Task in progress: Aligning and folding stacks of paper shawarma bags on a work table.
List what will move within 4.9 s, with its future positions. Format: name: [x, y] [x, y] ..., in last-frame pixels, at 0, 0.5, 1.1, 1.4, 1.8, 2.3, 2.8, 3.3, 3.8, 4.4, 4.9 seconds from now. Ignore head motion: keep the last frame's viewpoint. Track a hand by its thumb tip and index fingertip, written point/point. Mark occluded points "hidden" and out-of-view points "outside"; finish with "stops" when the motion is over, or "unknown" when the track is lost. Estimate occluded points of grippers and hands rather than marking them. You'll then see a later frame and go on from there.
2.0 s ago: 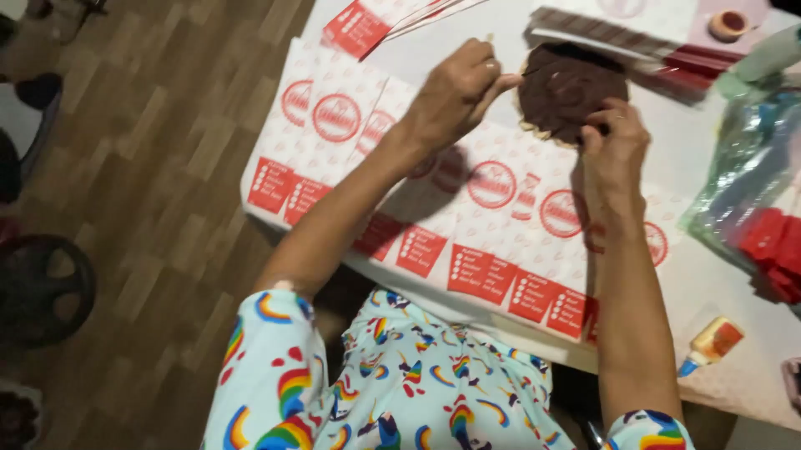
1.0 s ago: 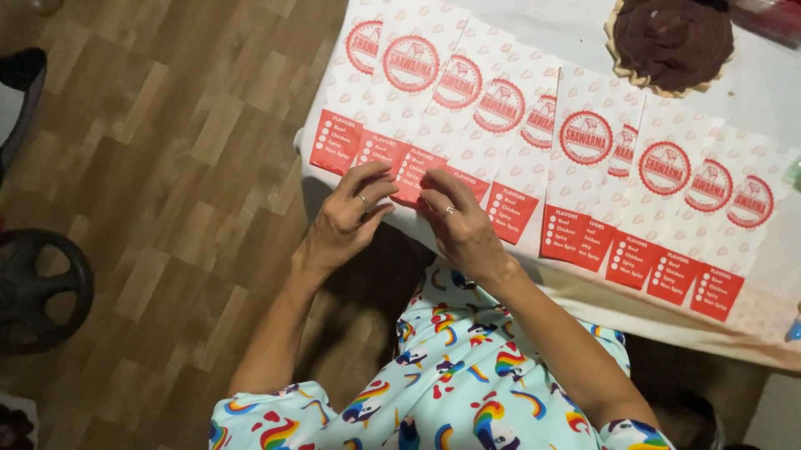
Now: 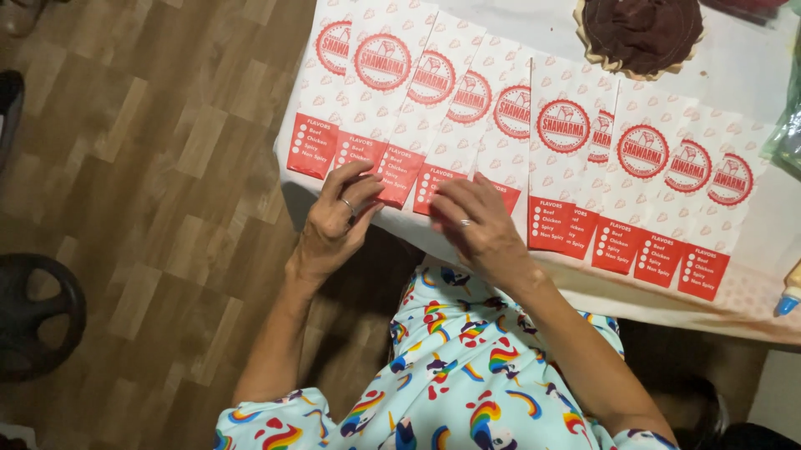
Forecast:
left hand: [382, 202]/[381, 187] [386, 201]/[384, 185] [371, 201]/[367, 183] [362, 200]/[360, 182] [367, 203]/[364, 187] [385, 212]/[388, 199] [383, 212]/[386, 212] [381, 211]/[389, 208] [387, 210]/[387, 206] [394, 197]/[388, 202] [392, 200]/[383, 189]
right hand: [429, 223]/[429, 199] [403, 226]/[401, 187] [444, 214]/[458, 180] [412, 199]/[412, 190] [395, 192]/[399, 195] [416, 215]/[403, 204] [414, 217]/[414, 215] [418, 215]/[415, 213] [414, 214]/[415, 212] [413, 204]/[421, 212] [415, 203]/[420, 202]

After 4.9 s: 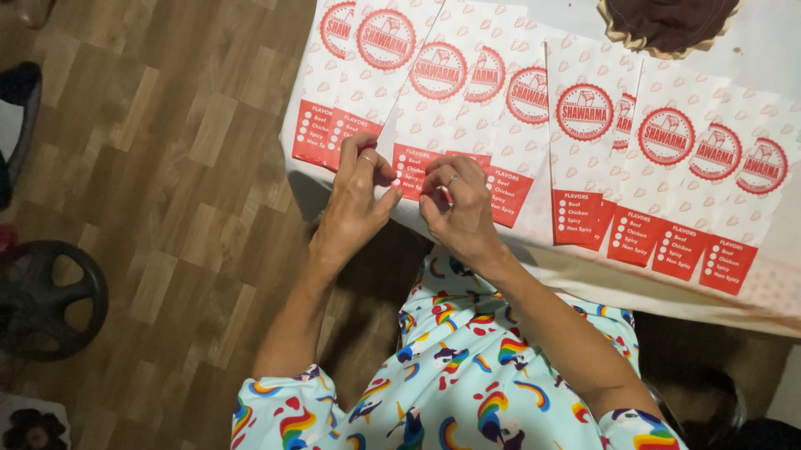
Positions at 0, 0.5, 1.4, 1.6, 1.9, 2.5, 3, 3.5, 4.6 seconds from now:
red and white shawarma paper bag: [377, 67] [377, 67] [377, 67] [377, 67] [377, 67] [377, 67] [372, 66] [371, 68] [408, 71]
red and white shawarma paper bag: [431, 98] [429, 96] [429, 96] [429, 97] [430, 97] [428, 98] [426, 98] [426, 98] [490, 98]
left hand: [398, 189]/[388, 178] [387, 185]/[383, 174] [392, 182]/[378, 171] [386, 181]/[378, 171] [408, 185]/[382, 170] [333, 173]/[331, 165] [318, 172]/[308, 152] [328, 173]/[324, 154] [392, 186]/[394, 129]
right hand: [422, 192]/[427, 191] [418, 194]/[419, 184] [417, 229]/[402, 209] [433, 233]/[417, 218] [434, 230]/[417, 216] [404, 198]/[401, 186] [344, 178]/[351, 167] [358, 182]/[359, 163] [431, 215]/[448, 158]

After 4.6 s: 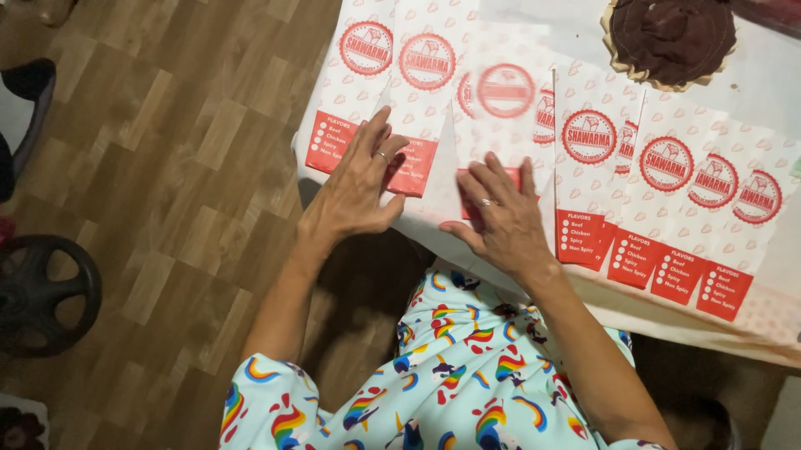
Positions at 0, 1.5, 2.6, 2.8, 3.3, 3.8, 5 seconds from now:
red and white shawarma paper bag: [423, 89] [419, 88] [427, 112] stops
red and white shawarma paper bag: [501, 119] [483, 121] stops
left hand: [401, 197]/[406, 143] [395, 187]/[394, 182] [388, 204]/[383, 201] [389, 200]/[382, 201] [391, 201]/[383, 199] [386, 196]/[377, 183] [376, 187]/[374, 175]
right hand: [437, 228]/[457, 174] [418, 192]/[421, 186] [413, 207]/[419, 212] [415, 205]/[420, 208] [415, 205]/[424, 213] [419, 242]/[403, 230] [427, 239]/[414, 227]

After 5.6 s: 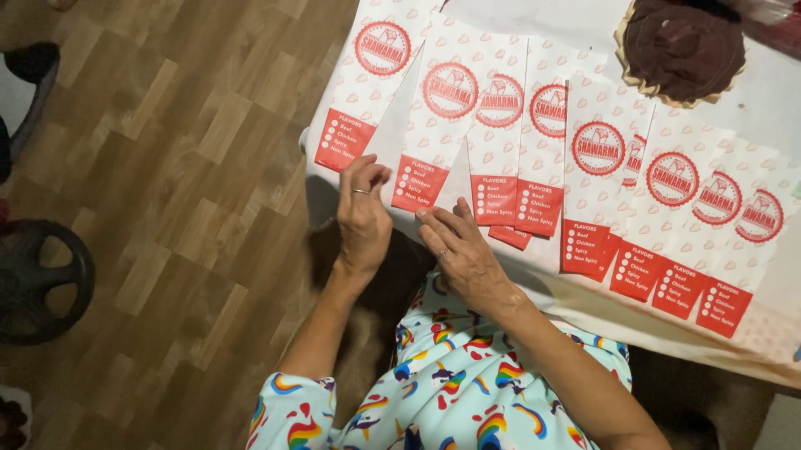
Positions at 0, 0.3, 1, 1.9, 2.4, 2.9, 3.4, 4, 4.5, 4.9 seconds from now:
red and white shawarma paper bag: [372, 72] [372, 72] [368, 72] [376, 84] stops
left hand: [377, 180]/[381, 167] [317, 123]/[312, 101] [338, 180]/[328, 133] [336, 180]/[334, 157] [331, 174]/[329, 167] [329, 174]/[330, 170] [332, 170]/[324, 168] [333, 166]/[316, 149] [327, 162]/[301, 146] [326, 160]/[302, 147]
right hand: [430, 242]/[418, 227] [418, 227]/[414, 208] [346, 191]/[345, 159] [351, 191]/[350, 173] [355, 185]/[357, 186] [352, 182]/[356, 187] [353, 178]/[360, 186] [353, 193]/[357, 191] [356, 196]/[359, 190] [357, 198]/[359, 192]

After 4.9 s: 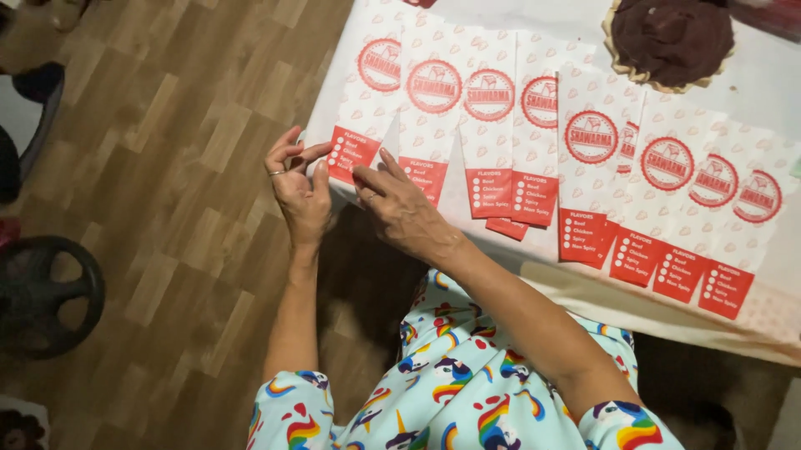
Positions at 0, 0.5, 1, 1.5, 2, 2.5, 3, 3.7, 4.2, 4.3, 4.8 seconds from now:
left hand: [325, 161]/[301, 149] [328, 162]/[297, 147] [320, 161]/[309, 152] [517, 85]/[517, 59] [623, 47]/[619, 31] [599, 49]/[591, 40] [597, 45]/[590, 31] [596, 45]/[599, 32] [616, 33]/[600, 29] [551, 26]/[536, 33] [393, 87]/[356, 77]
right hand: [357, 196]/[359, 190] [358, 195]/[353, 191] [352, 209]/[359, 194] [616, 109]/[629, 73] [672, 81]/[667, 75] [661, 53]/[677, 36] [697, 68]/[715, 73] [705, 42]/[687, 68] [762, 105]/[787, 87] [789, 181]/outside [742, 213]/[769, 230]

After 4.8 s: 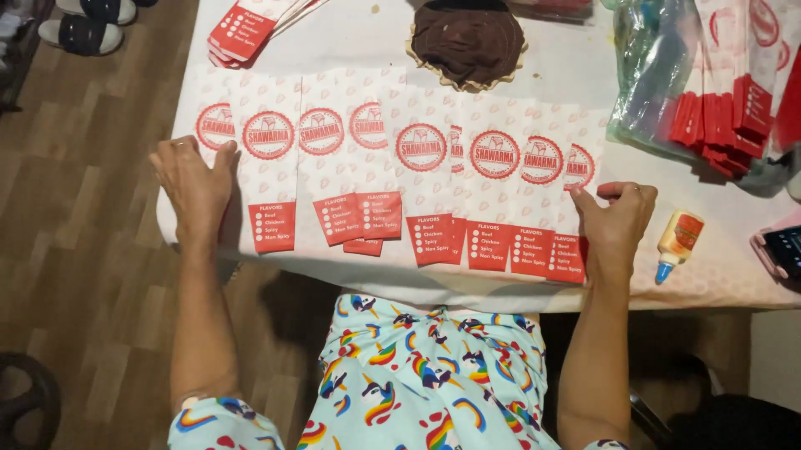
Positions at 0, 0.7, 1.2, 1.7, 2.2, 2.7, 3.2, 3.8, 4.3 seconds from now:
stack of shawarma paper bags: [419, 172] [411, 176] [433, 175] [474, 135] [435, 157] [488, 180] [481, 193] [488, 201] [490, 205]
left hand: [231, 145]/[195, 143] [337, 163]/[281, 128] [413, 184]/[377, 149] [432, 166]/[420, 155] [444, 159]/[431, 144] [422, 189]/[385, 150] [426, 202]/[392, 144] [432, 210]/[397, 150] [449, 212]/[419, 160]
right hand: [574, 185]/[600, 194] [489, 188]/[521, 153] [428, 190]/[449, 152] [479, 178]/[494, 94] [491, 168]/[481, 161] [531, 191]/[537, 189] [556, 191]/[552, 183] [665, 205]/[647, 178] [612, 221]/[611, 209]

